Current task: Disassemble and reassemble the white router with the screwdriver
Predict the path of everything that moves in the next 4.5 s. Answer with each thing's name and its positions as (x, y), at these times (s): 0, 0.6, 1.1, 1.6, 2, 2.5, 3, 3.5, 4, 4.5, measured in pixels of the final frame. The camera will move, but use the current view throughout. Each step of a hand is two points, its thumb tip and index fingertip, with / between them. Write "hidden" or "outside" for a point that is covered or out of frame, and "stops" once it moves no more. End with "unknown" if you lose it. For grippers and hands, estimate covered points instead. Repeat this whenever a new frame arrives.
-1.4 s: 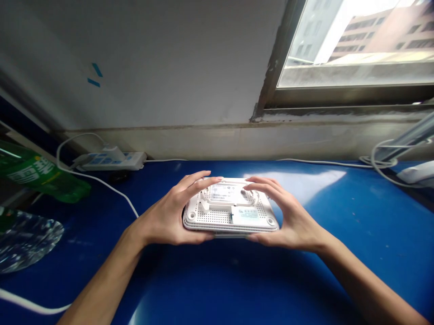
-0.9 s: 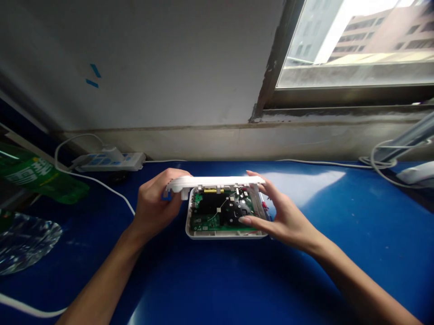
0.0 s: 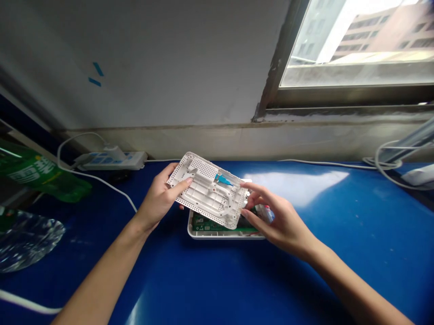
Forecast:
white perforated router cover: (209, 190) (208, 191) (206, 188) (205, 201) (205, 197) (207, 197) (208, 197) (207, 197) (206, 200) (209, 203)
left hand: (199, 178)/(193, 171) (198, 183)/(197, 165) (194, 177)/(189, 157) (192, 174)/(190, 170) (191, 173)/(189, 168) (194, 175)/(190, 167) (194, 174)/(190, 166) (194, 173)/(189, 165) (193, 175)/(190, 167) (198, 177)/(194, 169)
right hand: (245, 210)/(240, 186) (242, 187)/(241, 186) (228, 180)/(227, 183) (220, 191)/(220, 187) (218, 188)/(224, 186) (221, 188)/(225, 188) (221, 189)/(224, 189) (223, 188)/(226, 191) (224, 189)/(229, 193) (229, 193)/(236, 198)

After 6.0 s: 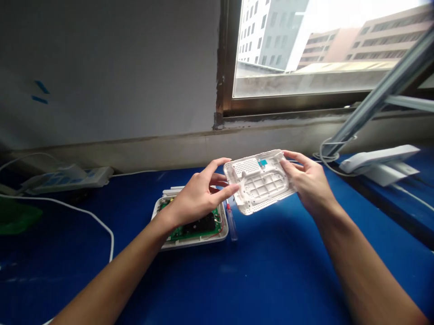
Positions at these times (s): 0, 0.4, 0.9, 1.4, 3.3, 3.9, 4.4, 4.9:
white perforated router cover: (262, 181) (272, 184) (263, 185) (243, 185) stops
clear-handled screwdriver with red collar: (231, 218) (231, 218) (231, 218) (228, 209) (237, 222) (251, 203) stops
left hand: (239, 187)/(232, 163) (237, 199)/(240, 189) (221, 199)/(226, 185) (190, 239)/(193, 197) (178, 233)/(187, 195) (166, 230)/(184, 197) (168, 237)/(184, 199) (168, 237)/(183, 199)
right hand: (276, 158)/(276, 154) (289, 172)/(286, 168) (284, 171)/(285, 164) (228, 211)/(233, 208) (232, 225)/(228, 223) (246, 205)/(244, 204) unknown

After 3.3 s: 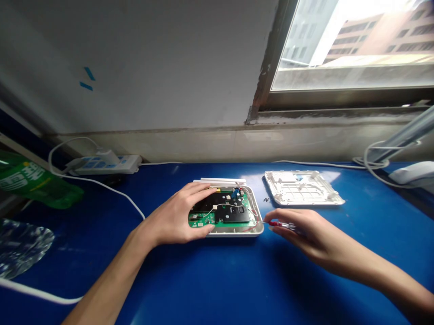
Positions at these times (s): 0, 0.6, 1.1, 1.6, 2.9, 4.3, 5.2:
green circuit board: (221, 209) (221, 209) (221, 209) (221, 209) (221, 209) (223, 219) (223, 218)
clear-handled screwdriver with red collar: (279, 225) (298, 207) (298, 206) (298, 205) (266, 229) stops
left hand: (211, 227)/(219, 190) (200, 223)/(219, 192) (201, 230)/(217, 194) (201, 230)/(216, 194) (197, 201)/(202, 192) (199, 193)/(204, 196) (200, 192)/(204, 195)
right hand: (272, 227)/(263, 224) (290, 207)/(284, 206) unknown

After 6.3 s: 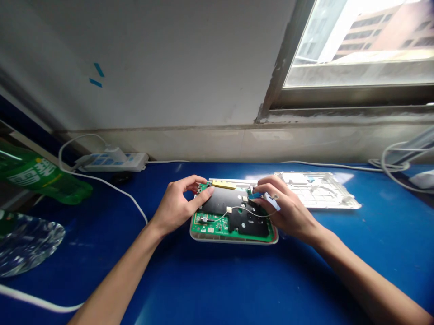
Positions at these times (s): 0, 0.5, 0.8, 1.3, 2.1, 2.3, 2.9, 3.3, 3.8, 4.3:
green circuit board: (232, 212) (212, 193) (210, 193) (217, 199) (227, 204) (225, 210) (221, 214) (225, 218) (226, 222) (227, 222)
left hand: (214, 190)/(210, 186) (202, 176)/(194, 164) (198, 172)/(192, 161) (207, 182)/(198, 163) (207, 201)/(209, 178) (203, 226)/(210, 175) (206, 202)/(206, 175) (211, 208)/(213, 176) (212, 210)/(218, 183) (213, 204)/(218, 186)
right hand: (256, 197)/(254, 195) (260, 196)/(254, 193) (264, 201)/(262, 205) (259, 202)/(263, 201) (254, 216)/(237, 208) (261, 213)/(237, 205) (258, 211)/(243, 195) (258, 208)/(249, 189) (256, 207)/(252, 196) (255, 204)/(250, 197)

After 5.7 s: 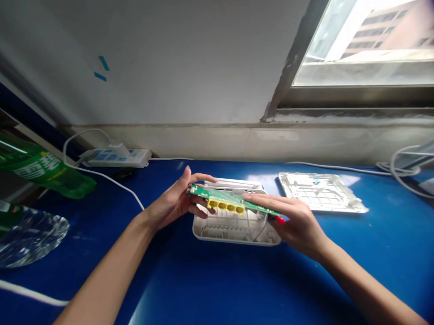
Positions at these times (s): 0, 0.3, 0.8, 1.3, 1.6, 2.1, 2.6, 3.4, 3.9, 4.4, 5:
green circuit board: (234, 202) (232, 193) (217, 198) (216, 201) (215, 200) (217, 200) (226, 206) (232, 209) (232, 211) (233, 212) (235, 214)
left hand: (193, 168)/(218, 182) (215, 202)/(212, 188) (210, 184)/(207, 178) (209, 185)/(206, 180) (207, 184)/(206, 179) (211, 187)/(207, 181) (218, 199)/(215, 190) (221, 201)/(222, 190) (220, 202)/(225, 188) (216, 200)/(220, 190) (215, 201)/(220, 189)
right hand: (264, 212)/(245, 200) (256, 207)/(246, 204) (273, 220)/(258, 199) (272, 221)/(269, 214) (266, 215)/(266, 215) (270, 213)/(274, 210) (275, 204)/(272, 204) (282, 218)/(295, 230) (269, 204)/(268, 206) (270, 210)/(264, 204) (273, 208)/(269, 207)

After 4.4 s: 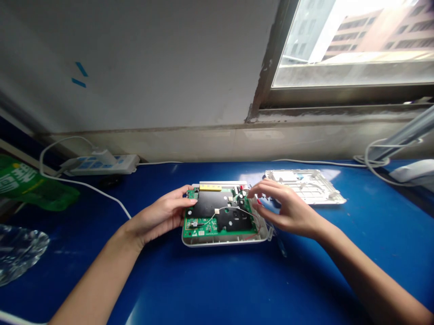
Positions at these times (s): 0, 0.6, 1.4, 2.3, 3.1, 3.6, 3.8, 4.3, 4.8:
green circuit board: (219, 212) (221, 214) (223, 216) (222, 216) (227, 219) (227, 222) (227, 219) (228, 223) (229, 226)
left hand: (202, 201)/(207, 191) (201, 203)/(206, 190) (202, 207)/(211, 191) (205, 205)/(213, 190) (198, 196)/(199, 192) (200, 202)/(202, 195) (194, 254)/(208, 190) (201, 261)/(213, 187) (201, 266)/(213, 189)
right hand: (255, 207)/(249, 202) (258, 205)/(254, 204) (249, 210)/(246, 204) (244, 199)/(243, 198) (246, 201)/(244, 200) (249, 204)/(245, 204) (248, 202)/(246, 203) (248, 204)/(246, 206) (250, 206)/(247, 207)

